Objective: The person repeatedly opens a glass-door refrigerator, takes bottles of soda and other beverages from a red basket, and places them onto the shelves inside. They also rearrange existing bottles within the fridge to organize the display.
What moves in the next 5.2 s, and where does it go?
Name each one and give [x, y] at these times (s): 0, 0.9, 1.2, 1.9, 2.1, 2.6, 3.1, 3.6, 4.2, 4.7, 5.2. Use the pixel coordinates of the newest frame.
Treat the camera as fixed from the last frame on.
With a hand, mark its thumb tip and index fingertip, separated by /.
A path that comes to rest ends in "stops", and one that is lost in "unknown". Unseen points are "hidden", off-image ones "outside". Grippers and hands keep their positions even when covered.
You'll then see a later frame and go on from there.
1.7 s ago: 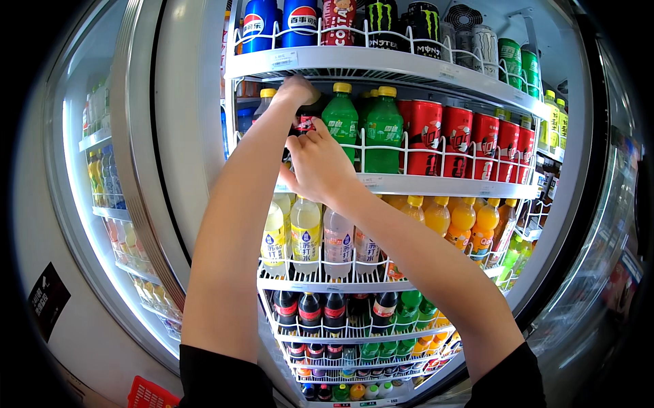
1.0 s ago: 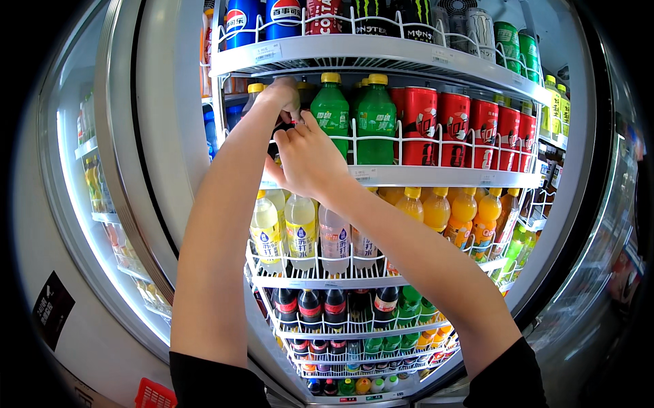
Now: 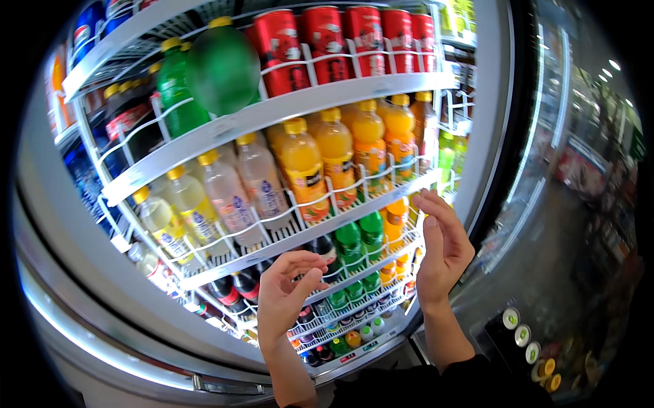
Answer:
glass refrigerator door: [567, 214] [569, 329] [569, 345] [546, 403] outside outside [319, 380] [302, 336] [286, 306] [280, 346] [280, 346]
left hand: [318, 272]/[316, 256] [428, 353]/[434, 354] [423, 377]/[427, 374] outside outside outside outside/[298, 406] [286, 388]/[293, 381] [276, 383]/[284, 375] outside outside

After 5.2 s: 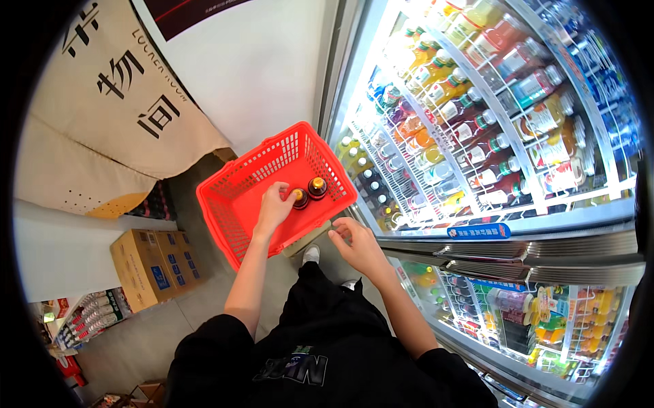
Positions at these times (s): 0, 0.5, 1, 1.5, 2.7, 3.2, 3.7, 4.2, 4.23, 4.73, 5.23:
glass refrigerator door: [542, 311] [542, 311] [542, 311] [542, 311] [554, 327] [555, 328] [527, 377] outside outside outside outside
cola bottle with yellow cap: [298, 199] [296, 201] [295, 198] [347, 204] [392, 311] [326, 293] [335, 325] [355, 360] [354, 362] [358, 379] [403, 384]
left hand: [294, 194]/[286, 185] [300, 206]/[297, 195] [294, 190]/[294, 175] [330, 175]/[363, 184] [400, 257]/[410, 293] [335, 237]/[351, 278] [362, 290]/[358, 324] [389, 341]/[370, 364] [389, 342]/[370, 365] [371, 376]/[366, 377] [404, 384]/[404, 376]
right hand: [333, 234]/[337, 225] [311, 230]/[316, 221] [298, 232]/[316, 188] [325, 240]/[332, 225] [492, 239]/[487, 261] [499, 246]/[485, 272] [454, 337]/[436, 334] outside outside outside outside

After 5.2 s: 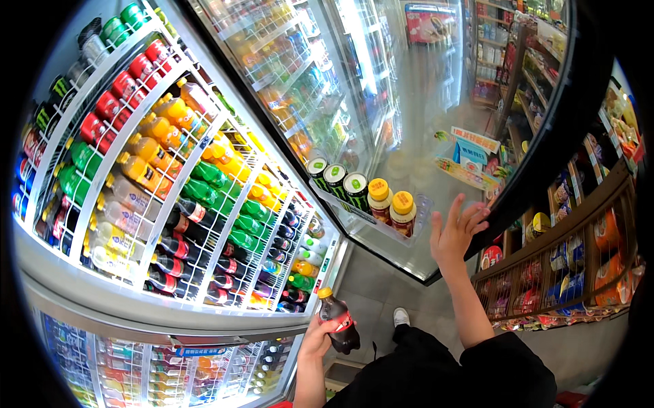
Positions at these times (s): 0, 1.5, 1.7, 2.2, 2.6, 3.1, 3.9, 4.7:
glass refrigerator door: [393, 133] [335, 132] [195, 62] stops
cola bottle with yellow cap: [338, 322] [275, 217] [245, 204] [170, 191] [72, 190] [51, 205] [63, 202] [66, 205]
left hand: [336, 323]/[343, 306] [283, 219]/[277, 208] [252, 204]/[240, 190] [174, 197]/[149, 178] [86, 202]/[59, 190] [57, 211]/[42, 200] [66, 208]/[57, 208] [66, 212]/[56, 214]
right hand: [435, 214]/[459, 195] [431, 214]/[442, 178] [299, 210]/[299, 191] [191, 218]/[182, 191] [93, 207]/[81, 186] [64, 216]/[60, 191] [74, 223]/[73, 212] [73, 222]/[74, 215]

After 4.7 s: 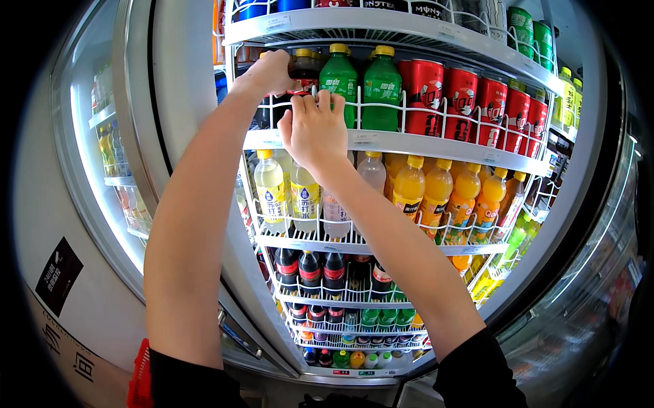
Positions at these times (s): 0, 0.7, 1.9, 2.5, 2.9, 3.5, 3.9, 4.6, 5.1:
glass refrigerator door: [593, 270] [593, 270] outside hidden hidden [404, 401] [337, 352] [359, 311] [356, 290]
left hand: [294, 85]/[282, 70] [282, 136]/[281, 127] [378, 386]/[381, 386] outside outside outside [269, 399]/[278, 404] [272, 372]/[279, 368] [268, 379]/[275, 376]
right hand: [288, 112]/[299, 107] [342, 135]/[341, 121] unknown

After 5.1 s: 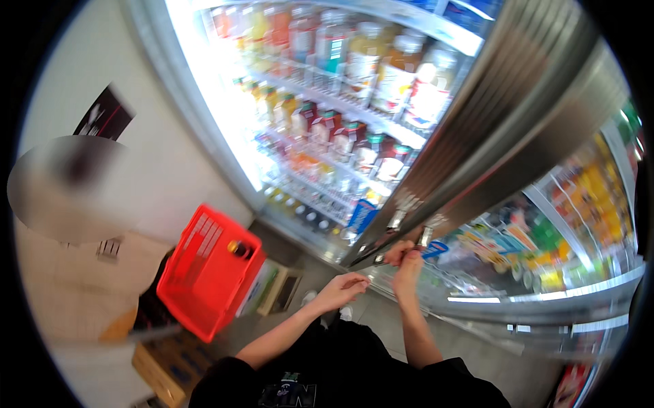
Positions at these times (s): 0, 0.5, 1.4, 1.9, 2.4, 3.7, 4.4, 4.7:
glass refrigerator door: [516, 235] [512, 250] [512, 250] [512, 250] [512, 250] [512, 250] [524, 237] [534, 244]
cola bottle with yellow cap: [239, 249] [239, 249] [240, 249] [223, 259] [200, 294] [334, 282] [278, 299] [251, 306]
left hand: [363, 284]/[368, 280] [276, 304]/[283, 303] [250, 253]/[240, 241] [233, 259]/[225, 253] [191, 285]/[184, 272] [301, 249]/[336, 264] [259, 259]/[293, 282] [237, 268]/[268, 292]
right hand: [411, 247]/[393, 257] [416, 282]/[425, 268] [274, 289]/[276, 279] [278, 293]/[281, 280] [230, 311]/[223, 274] [335, 310]/[346, 292] [379, 224]/[400, 243] [391, 220]/[412, 241]

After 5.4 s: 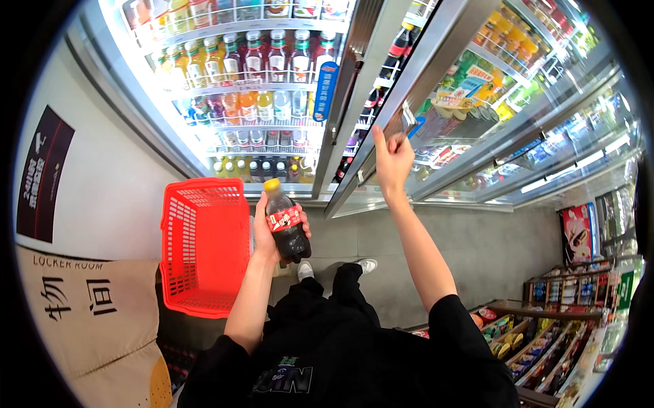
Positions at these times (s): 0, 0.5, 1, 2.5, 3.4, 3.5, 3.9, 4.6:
glass refrigerator door: [475, 102] [524, 201] [539, 243] [551, 238] [551, 228] [550, 227] [551, 225] [569, 186]
cola bottle with yellow cap: [286, 222] [344, 208] [388, 216] [452, 217] [477, 192] [480, 192] [491, 196] [498, 130]
left hand: [263, 191]/[297, 208] [332, 173]/[359, 199] [386, 179]/[403, 212] [453, 228]/[453, 213] [477, 197]/[482, 189] [478, 196]/[484, 189] [486, 200]/[496, 195] [500, 136]/[505, 119]
right hand: [378, 129]/[396, 152] [449, 267]/[449, 273] [498, 323]/[497, 308] [522, 278]/[545, 276] [534, 286]/[558, 291] [535, 287]/[558, 292] [533, 289]/[551, 295] [493, 150]/[500, 139]

